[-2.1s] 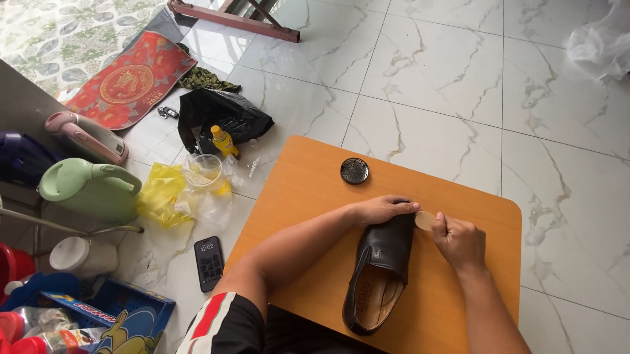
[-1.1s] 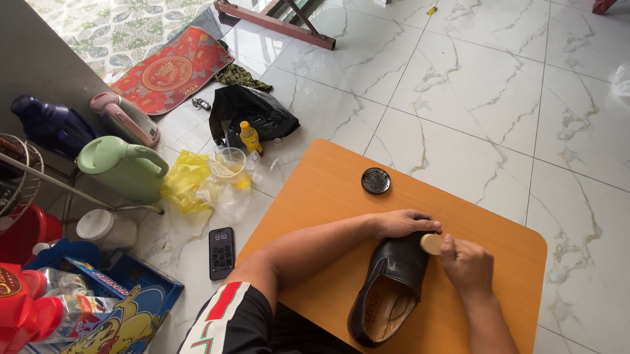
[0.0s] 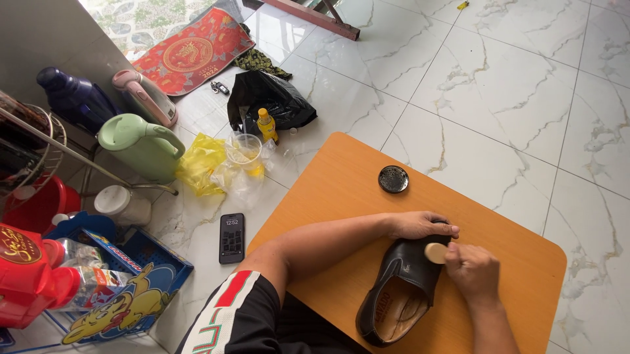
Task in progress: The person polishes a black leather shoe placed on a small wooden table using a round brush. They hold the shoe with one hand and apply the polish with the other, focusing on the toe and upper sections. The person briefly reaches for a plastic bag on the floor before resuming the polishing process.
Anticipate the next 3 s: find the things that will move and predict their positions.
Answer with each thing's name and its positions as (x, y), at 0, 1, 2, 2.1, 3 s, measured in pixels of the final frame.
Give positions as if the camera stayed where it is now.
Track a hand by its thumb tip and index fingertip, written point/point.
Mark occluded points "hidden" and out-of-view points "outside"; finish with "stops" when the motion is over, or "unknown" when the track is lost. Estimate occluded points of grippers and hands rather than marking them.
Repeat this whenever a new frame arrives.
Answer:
round wooden polish brush: (438, 253) (457, 251) (447, 256) (428, 258) (434, 261)
right hand: (454, 242)/(453, 262) (474, 243)/(474, 268) (463, 247)/(462, 270) (442, 249)/(446, 271) (448, 251)/(447, 267)

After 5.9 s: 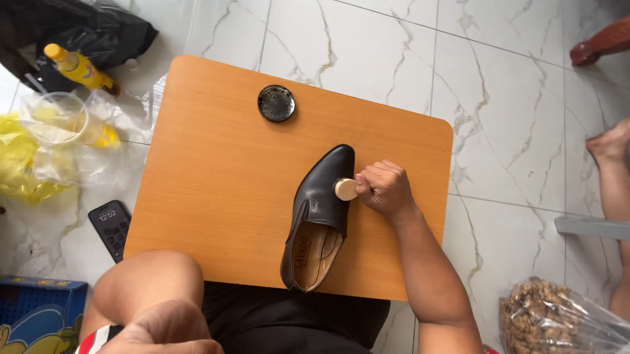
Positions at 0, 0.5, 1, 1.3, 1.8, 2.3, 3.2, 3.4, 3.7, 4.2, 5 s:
round wooden polish brush: (348, 189) (344, 191) (348, 184) (357, 169) (357, 164) (386, 153) (358, 174) (369, 161) (354, 188) (360, 161) (372, 155)
right hand: (356, 176)/(369, 191) (353, 177)/(366, 192) (360, 167)/(363, 185) (370, 155)/(370, 173) (371, 150)/(364, 151) (407, 139)/(378, 151) (367, 158)/(365, 173) (385, 149)/(375, 167) (368, 168)/(360, 184) (373, 148)/(372, 159) (391, 150)/(378, 142)

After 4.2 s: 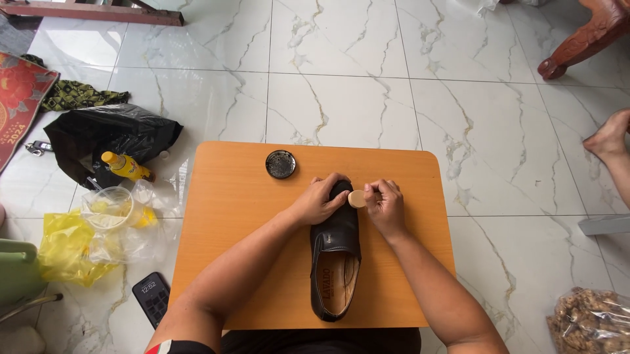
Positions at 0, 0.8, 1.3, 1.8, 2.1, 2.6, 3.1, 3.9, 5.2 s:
black leather shoe: (335, 247) (333, 246) (323, 249) (322, 249) (325, 249) stops
left hand: (346, 192)/(347, 182) (347, 173)/(352, 186) (364, 190)/(354, 198) (356, 186)/(348, 192) (360, 188)/(352, 192) stops
right hand: (366, 185)/(368, 195) (381, 184)/(369, 179) (380, 191)/(364, 190) (374, 194)/(360, 194) (374, 192)/(362, 192) (372, 187)/(361, 190) (373, 187)/(362, 191) (372, 187)/(363, 187) (374, 187)/(367, 200)

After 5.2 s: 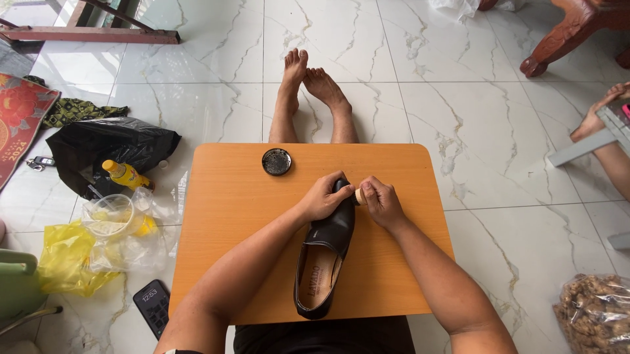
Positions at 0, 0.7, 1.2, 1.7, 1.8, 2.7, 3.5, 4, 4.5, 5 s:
round wooden polish brush: (360, 196) (359, 197) (361, 187) (353, 189) (351, 195) (355, 191) (353, 192) (353, 193) (354, 192) (346, 211)
right hand: (366, 182)/(361, 195) (366, 181)/(361, 194) (372, 174)/(364, 181) (363, 177)/(354, 184) (360, 181)/(353, 190) (362, 177)/(353, 191) (360, 178)/(353, 193) (361, 179)/(355, 193) (362, 178)/(358, 195) (350, 199)/(351, 201)

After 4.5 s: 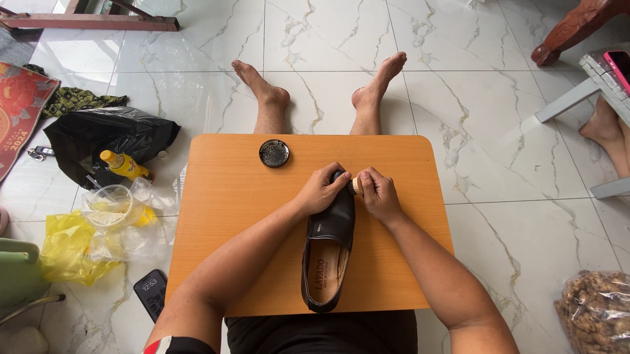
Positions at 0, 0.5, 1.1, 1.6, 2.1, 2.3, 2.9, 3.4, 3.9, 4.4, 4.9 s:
round wooden polish brush: (356, 185) (347, 204) (353, 191) (349, 209) (346, 236) (352, 201) (344, 251) (353, 209) (339, 230) (352, 232) (349, 214)
left hand: (350, 173)/(346, 179) (352, 173)/(347, 178) (335, 164)/(337, 173) (334, 160)/(334, 171) (329, 163)/(329, 174) (334, 168)/(333, 179) (325, 162)/(327, 173) (326, 160)/(327, 172) (338, 170)/(334, 174) (341, 179)/(339, 177) (338, 187)/(341, 177)
right hand: (365, 171)/(360, 188) (352, 191)/(353, 194) (361, 179)/(359, 188) (355, 197)/(354, 201) (351, 227)/(349, 225) (363, 189)/(358, 193) (350, 240)/(354, 238) (365, 199)/(362, 200) (346, 219)/(346, 220) (352, 224)/(357, 222) (350, 200)/(360, 208)

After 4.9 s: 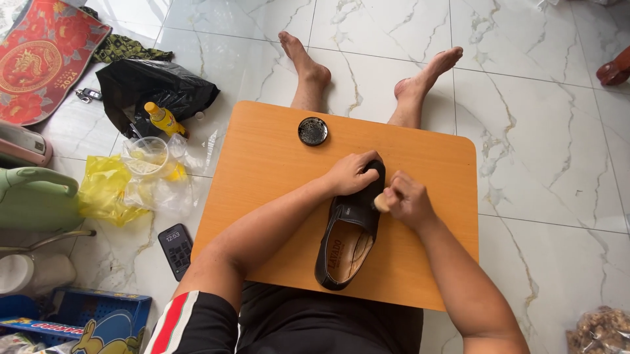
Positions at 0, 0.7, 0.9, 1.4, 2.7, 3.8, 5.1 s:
round wooden polish brush: (382, 203) (375, 219) (384, 198) (389, 188) (380, 202) (390, 192) (380, 201)
right hand: (387, 189)/(395, 198) (378, 203)/(385, 211) (388, 183)/(394, 196) (397, 173)/(403, 189) (384, 190)/(393, 200) (390, 182)/(402, 191) (385, 187)/(393, 199)

